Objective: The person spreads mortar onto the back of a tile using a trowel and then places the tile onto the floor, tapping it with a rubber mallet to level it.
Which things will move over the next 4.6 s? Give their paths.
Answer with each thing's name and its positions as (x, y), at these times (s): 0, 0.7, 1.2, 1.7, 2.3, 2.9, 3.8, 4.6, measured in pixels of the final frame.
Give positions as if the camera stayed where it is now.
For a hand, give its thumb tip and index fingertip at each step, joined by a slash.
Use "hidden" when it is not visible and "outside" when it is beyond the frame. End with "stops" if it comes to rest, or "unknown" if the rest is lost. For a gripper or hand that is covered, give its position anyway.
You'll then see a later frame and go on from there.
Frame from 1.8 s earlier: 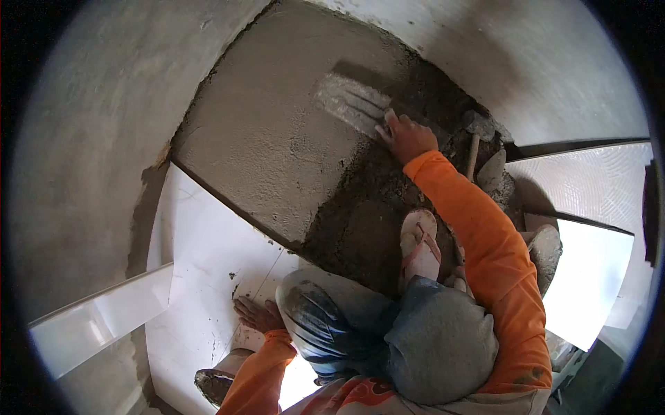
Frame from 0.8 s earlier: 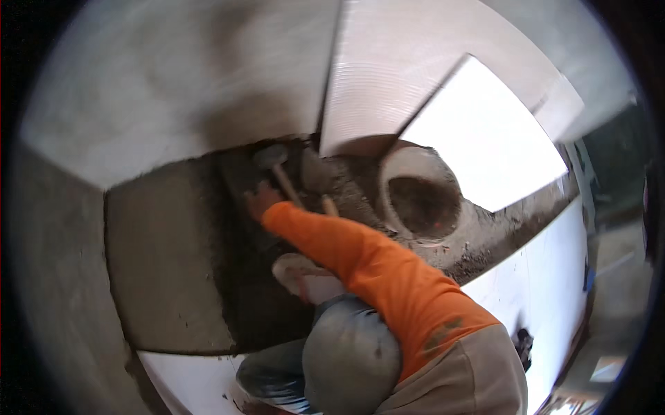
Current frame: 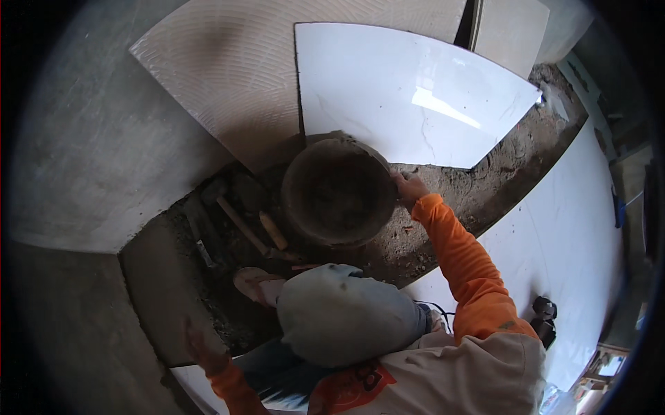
mortar bucket: (339, 192) (523, 247) stops
large white tile with mortar-stained back: (410, 96) (412, 92) (414, 110) (436, 157) (426, 161) (624, 151) (356, 25) (369, 23)
left hand: (199, 338)/(187, 324) (225, 236)/(230, 231) (259, 198)/(274, 199) (299, 133)/(325, 141) (306, 211)/(322, 215) (502, 351)/(518, 327) (557, 223)/(557, 202) unknown
right hand: (392, 170)/(391, 179) (496, 94)/(513, 78) (463, 59)/(470, 70) (527, 148)/(510, 148) (535, 121)/(525, 118) unknown

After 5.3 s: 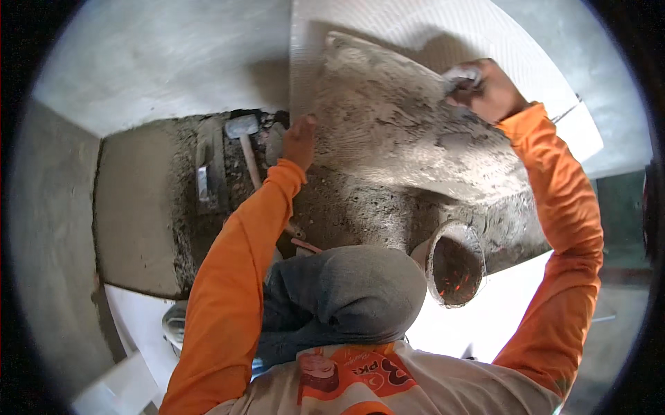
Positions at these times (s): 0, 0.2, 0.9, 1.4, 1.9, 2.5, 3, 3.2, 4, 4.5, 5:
large white tile with mortar-stained back: (410, 130) (388, 121) (416, 132) (416, 133) (409, 133) (412, 137) (412, 133) (409, 135) (413, 131) (392, 125) (385, 128)
pointed trowel with wooden handle: (276, 150) (276, 150) (277, 166) (339, 215) (505, 162) (488, 159) (420, 135) (487, 152) (331, 107) (342, 129) (355, 183)
left hand: (313, 120)/(316, 125) (289, 122)/(291, 121) (318, 43)/(315, 44) (297, 41)/(293, 45) (301, 45)/(298, 47) (300, 53)/(299, 55) (295, 54)/(293, 57) (299, 54)/(294, 57) (288, 25)/(303, 49) (315, 47)/(301, 56) (306, 53)/(307, 62)
right hand: (455, 95)/(446, 82) (424, 84)/(419, 73) (270, 201)/(288, 174) (356, 243)/(359, 231) (490, 176)/(490, 176) (469, 172)/(478, 175) (417, 169)/(427, 163) (463, 163)/(470, 169) (331, 154)/(343, 148) (355, 167)/(361, 147) (382, 201)/(376, 188)

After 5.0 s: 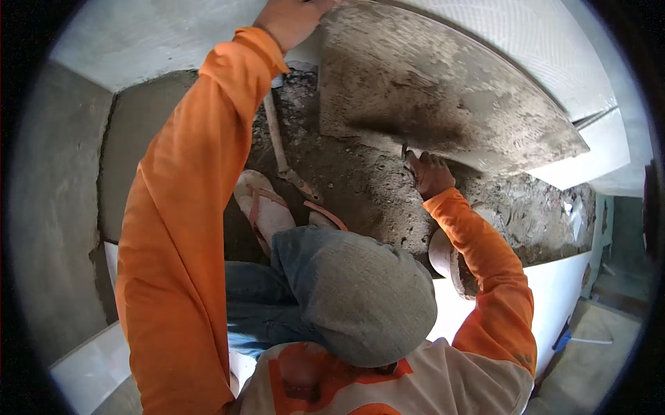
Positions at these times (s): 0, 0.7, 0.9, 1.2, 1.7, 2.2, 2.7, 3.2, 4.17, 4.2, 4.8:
large white tile with mortar-stained back: (431, 93) (449, 99) (451, 98) (456, 105) (445, 98) (449, 101) (456, 108) (457, 103) (438, 107) (438, 105) outside
pointed trowel with wooden handle: (390, 143) (497, 94) (484, 103) (493, 129) (444, 154) (477, 157) (495, 176) (483, 173) (541, 174) (543, 174) (608, 142)
left hand: outside/(340, 6) outside/(324, 5) outside/(320, 1) outside/(328, 4) outside outside outside outside (316, 101)/(313, 97) (310, 97)/(306, 94) unknown
right hand: (416, 168)/(412, 153) (499, 145)/(508, 131) (500, 151)/(509, 129) (499, 176)/(503, 160) (459, 185)/(457, 169) (489, 185)/(492, 167) (509, 196)/(510, 189) (489, 197)/(491, 183) (539, 167)/(535, 164) (538, 166)/(534, 163) (615, 133)/(608, 109)

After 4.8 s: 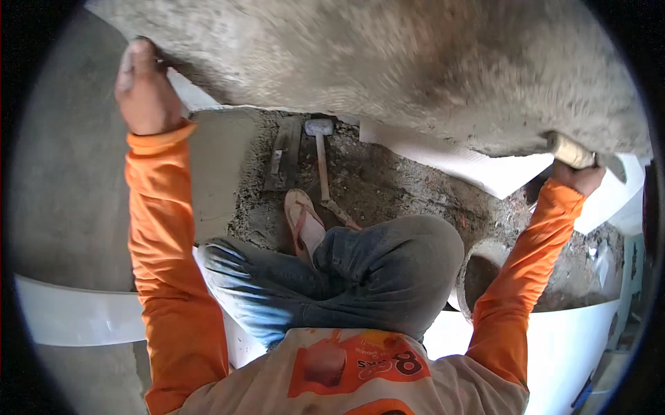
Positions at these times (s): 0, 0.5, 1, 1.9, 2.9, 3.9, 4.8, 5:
large white tile with mortar-stained back: (379, 62) (304, 63) (291, 147) (297, 173) (295, 167) (302, 172) (284, 162) (298, 168)
pointed trowel with wooden handle: (594, 160) (544, 13) (468, 56) (471, 118) (429, 223) (465, 234) (367, 205) (423, 178)
left hand: (146, 47)/(157, 44) (65, 83)/(82, 83) (105, 149)/(106, 169) (150, 136)/(148, 157) (146, 118)/(146, 112) (157, 214)/(184, 218) (149, 214)/(178, 227) (155, 215)/(180, 240)
right hand: (599, 149)/(593, 129) outside (464, 59)/(454, 78) (468, 107)/(454, 135) (489, 243)/(483, 223) (461, 267)/(468, 258) (410, 238)/(404, 230) (446, 208)/(440, 198)

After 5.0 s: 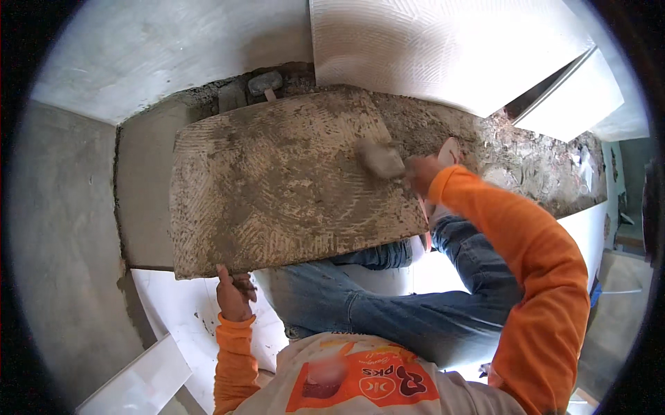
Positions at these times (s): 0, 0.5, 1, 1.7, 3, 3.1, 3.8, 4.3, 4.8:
mortar bucket: (504, 187) (504, 187) (504, 187) (504, 187) (255, 146) (245, 145) (188, 122) (201, 124) (216, 127)
pointed trowel with wooden handle: (389, 164) (461, 107) (380, 144) (535, 161) (281, 114) (269, 119) (224, 142) (239, 142) (265, 151)
left hand: (215, 267)/(240, 275) (303, 83)/(314, 84) (476, 57)/(460, 60) (440, 143)/(429, 132) (206, 180)/(206, 179) (200, 180)/(200, 180) (162, 161)/(158, 154) (164, 160)/(161, 148) (188, 152)/(183, 150)
right hand: (411, 181)/(406, 174) (469, 116)/(472, 118) (386, 155)/(395, 156) (531, 171)/(533, 178) (325, 128)/(320, 119) (305, 130)/(301, 122) (245, 148)/(254, 141) (267, 147)/(270, 132) (279, 149)/(291, 137)

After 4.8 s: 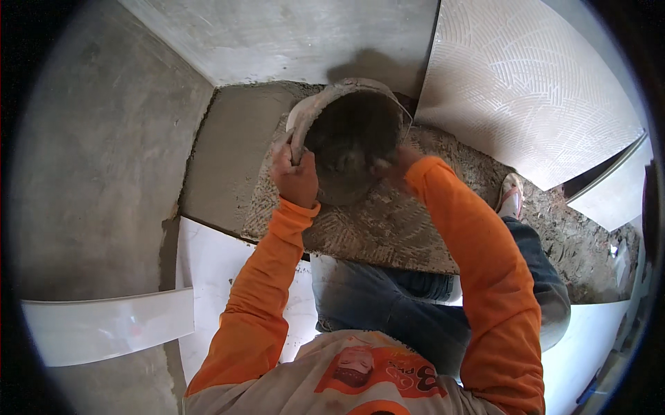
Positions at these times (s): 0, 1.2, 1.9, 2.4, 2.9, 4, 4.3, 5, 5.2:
mortar bucket: (346, 140) (527, 192) (539, 226) stops
pointed trowel with wooden handle: (364, 166) (555, 196) (532, 196) (376, 184) (373, 189) (343, 170) (384, 177) (345, 144) (396, 148)
left hand: (304, 147)/(297, 142) (487, 172)/(480, 173) (467, 245)/(464, 238) (244, 253)/(256, 252) (289, 257)/(293, 257) (316, 273)/(308, 264) stops
right hand: (378, 170)/(389, 161) (572, 215)/(564, 231) (554, 215)/(546, 224) (407, 207)/(409, 189) (385, 204)/(399, 193) (360, 185)/(363, 177) (408, 187)/(401, 176) (358, 148)/(375, 145) (389, 157)/(407, 160)

